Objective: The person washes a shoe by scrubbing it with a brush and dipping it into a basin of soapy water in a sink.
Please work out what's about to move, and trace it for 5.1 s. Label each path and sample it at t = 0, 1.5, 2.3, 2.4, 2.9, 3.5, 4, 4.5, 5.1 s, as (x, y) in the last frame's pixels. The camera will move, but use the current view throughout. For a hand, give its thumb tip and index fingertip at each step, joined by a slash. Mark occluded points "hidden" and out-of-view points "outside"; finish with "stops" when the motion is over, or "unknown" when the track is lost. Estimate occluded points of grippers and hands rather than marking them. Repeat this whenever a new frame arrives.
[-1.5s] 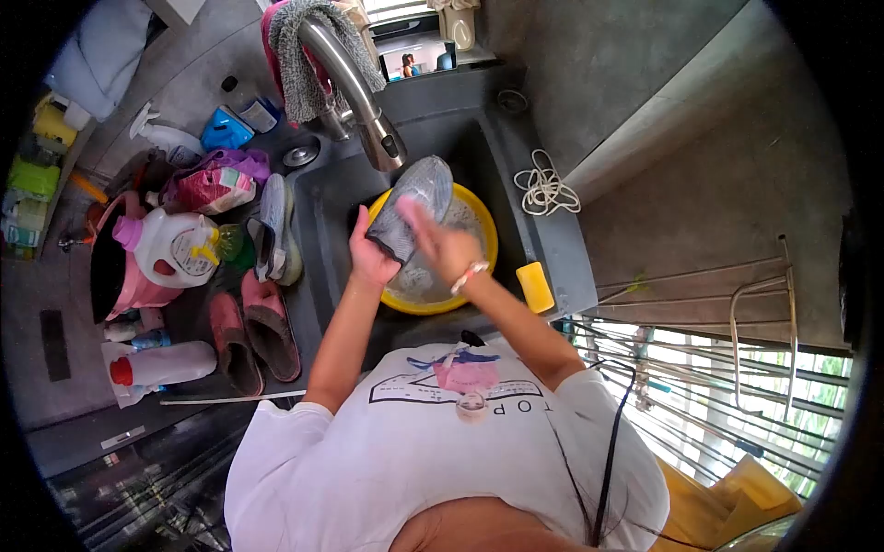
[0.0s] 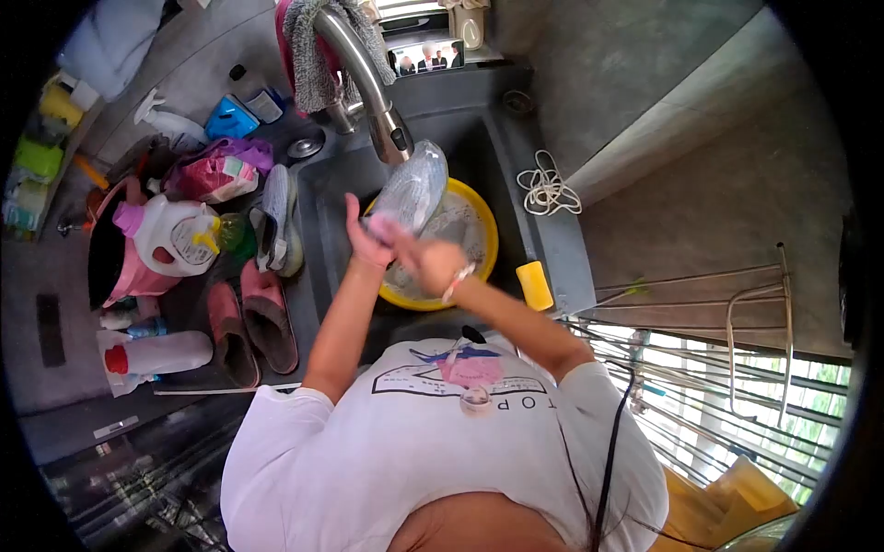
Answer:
grey knit sneaker: (410, 193) (405, 203) (412, 199) (413, 204) (415, 200) (396, 214) (393, 221) (394, 224) (395, 231)
pink scrubbing brush: (388, 230) (429, 166) (388, 240) (397, 229) (403, 215) (433, 182) (391, 239) (413, 206) (400, 220)
left hand: (347, 196)/(403, 187) (350, 193)/(402, 185) (349, 196)/(404, 187) (347, 198)/(406, 190) (370, 198)/(404, 195) (421, 229)/(424, 231) (422, 236)/(413, 223) (425, 246)/(418, 224) (428, 252)/(420, 229)
right hand: (402, 255)/(394, 225) (436, 187)/(434, 160) (411, 262)/(393, 243) (422, 243)/(401, 224) (422, 236)/(409, 206) (443, 204)/(442, 176) (411, 260)/(399, 237) (429, 228)/(427, 197) (423, 240)/(416, 218)

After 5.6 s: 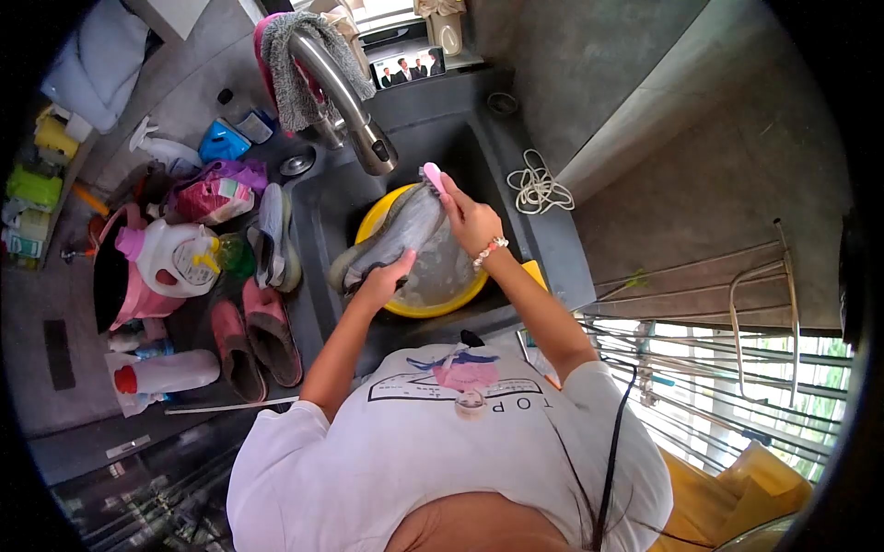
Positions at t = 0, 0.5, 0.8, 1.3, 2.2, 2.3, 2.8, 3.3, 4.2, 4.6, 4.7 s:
grey knit sneaker: (392, 235) (399, 231) (397, 215) (404, 211) (411, 210) (409, 206) (389, 219) (372, 227) (414, 219) (399, 227) (398, 222)
pink scrubbing brush: (435, 181) (410, 237) (418, 193) (410, 194) (396, 222) (388, 239) (423, 189) (401, 209) (437, 233) (426, 176) (415, 196)
left hand: (406, 257)/(407, 252) (332, 224)/(388, 213) (335, 210)/(393, 196) (335, 207)/(400, 197) (337, 206)/(402, 193) (337, 207)/(402, 195) (327, 214)/(383, 197) (323, 224)/(366, 209) (425, 248)/(417, 226) (367, 206)/(398, 200) (366, 200)/(400, 196)
right hand: (446, 199)/(445, 179) (429, 263)/(418, 234) (435, 218)/(431, 192) (427, 221)/(418, 190) (415, 247)/(403, 215) (415, 260)/(397, 230) (439, 206)/(431, 182) (414, 229)/(406, 206) (433, 218)/(419, 240) (443, 208)/(425, 187) (435, 224)/(413, 203)

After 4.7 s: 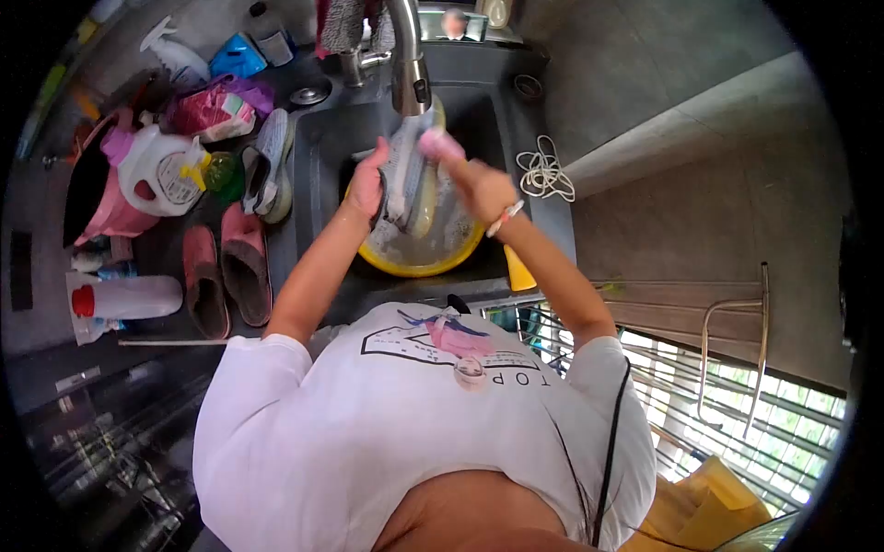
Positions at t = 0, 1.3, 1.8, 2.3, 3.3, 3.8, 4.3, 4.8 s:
grey knit sneaker: (413, 168) (418, 171) (414, 168) (426, 175) (429, 170) (444, 181) (438, 177) (450, 183)
pink scrubbing brush: (439, 146) (416, 186) (424, 232) (456, 198) (446, 190) (417, 163) (442, 196) (462, 163)
left hand: (386, 139)/(421, 143) (388, 147)/(421, 148) (379, 146)/(410, 142) (400, 145)/(429, 146) (414, 176)/(424, 167) (422, 191)/(433, 180) (419, 191)/(426, 172) (438, 194)/(439, 181)
right hand: (451, 179)/(436, 152) (437, 208)/(420, 180) (436, 256)/(425, 221) (445, 210)/(435, 203) (458, 220)/(445, 189) (430, 190)/(418, 155) (458, 224)/(447, 196) (469, 196)/(464, 162)

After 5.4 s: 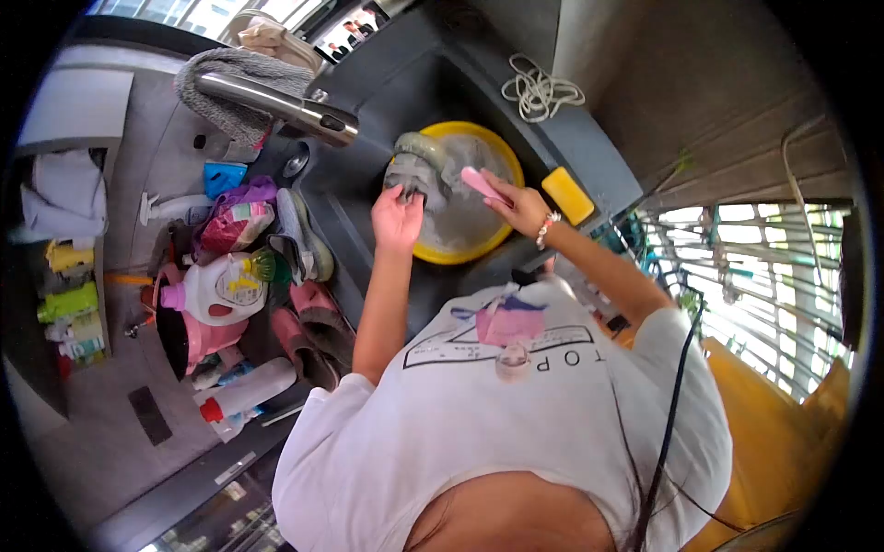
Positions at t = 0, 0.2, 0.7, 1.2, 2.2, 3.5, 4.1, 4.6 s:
grey knit sneaker: (420, 168) (420, 163) (395, 161) (412, 180) (432, 169) (411, 185) (406, 181) (375, 203)
pink scrubbing brush: (478, 182) (461, 159) (447, 161) (457, 165) (421, 154) (469, 152) (478, 147) (435, 165)
left hand: (395, 186)/(395, 172) (379, 182)/(388, 166) (358, 179)/(360, 156) (409, 204)/(407, 186) (388, 187)/(416, 171) (440, 201)/(434, 186) (358, 194)/(371, 177) (324, 195)/(338, 185)
right hand: (486, 203)/(479, 173) (453, 188)/(457, 157) (462, 159)/(444, 177) (465, 186)/(463, 188) (439, 181)/(419, 154) (435, 159)/(450, 175) (429, 171)/(447, 181) (450, 180)/(443, 148)

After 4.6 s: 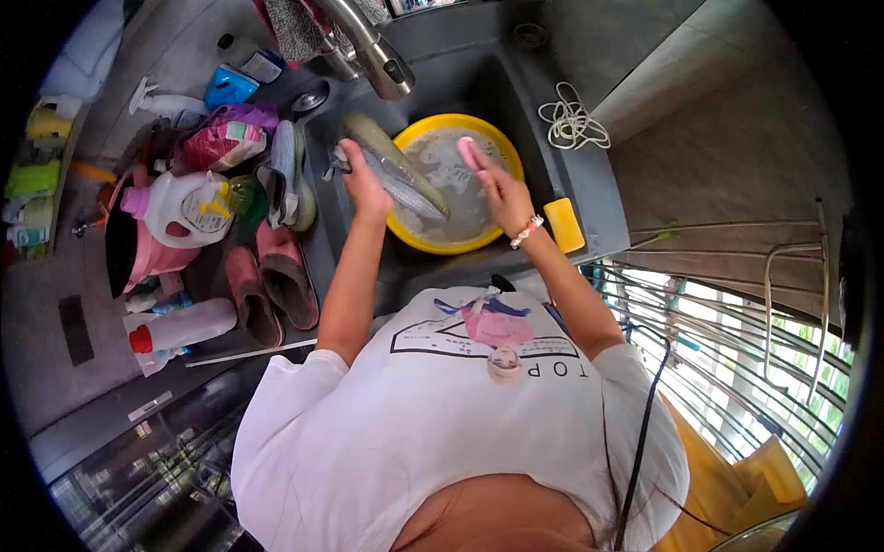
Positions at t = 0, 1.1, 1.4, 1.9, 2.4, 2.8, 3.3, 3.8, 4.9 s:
grey knit sneaker: (391, 168) (412, 167) (417, 165) (406, 145) (449, 171) (445, 157) (437, 151) (435, 145) (442, 209)
pink scrubbing brush: (471, 155) (419, 172) (419, 163) (488, 150) (468, 157) (434, 178) (435, 146) (407, 132) hidden
left hand: (344, 142)/(357, 137) (398, 112)/(400, 115) (399, 111)/(402, 113) (402, 128)/(394, 121) (416, 171)/(430, 169) (415, 164)/(428, 161) (394, 148)/(415, 138) (389, 149)/(409, 143) (444, 200)/(452, 212)
right hand: (480, 174)/(485, 141) (437, 187)/(418, 165) (433, 170)/(415, 148) (469, 168)/(472, 161) (465, 171)/(477, 139) (459, 204)/(430, 179) (457, 173)/(439, 143) (441, 158)/(414, 130) (454, 197)/(442, 214)

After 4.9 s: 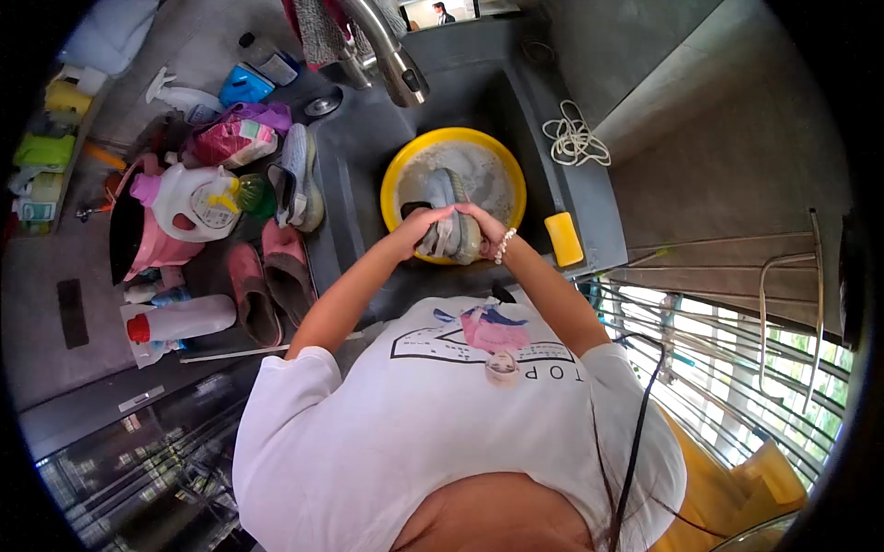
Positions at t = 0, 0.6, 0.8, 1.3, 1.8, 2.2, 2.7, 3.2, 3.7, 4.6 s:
grey knit sneaker: (446, 218) (445, 228) (441, 215) (444, 184) stops
pink scrubbing brush: hidden (470, 217) (486, 212) (502, 214) (507, 206) (504, 205) (419, 186) hidden hidden hidden
chrome faucet lever: (369, 63) (369, 63) (369, 63) (369, 63) (390, 44) (378, 49) (374, 54) (369, 60) (369, 60) (364, 49)
left hand: (450, 208)/(457, 220) (450, 216)/(452, 224) (451, 234)/(445, 231) (398, 113)/(389, 110) (410, 44)/(407, 47) (383, 47)/(377, 51) (418, 116)/(424, 117) (426, 123)/(424, 127) (438, 125)/(424, 126) (389, 67)/(376, 63)
right hand: (460, 206)/(446, 223) (463, 218)/(457, 231) (477, 218)/(473, 226) (492, 222)/(486, 229) (501, 217)/(492, 222) (500, 214)/(492, 219) (460, 175)/(458, 189) (428, 101)/(402, 125) (408, 105)/(383, 122) (434, 111)/(412, 127)

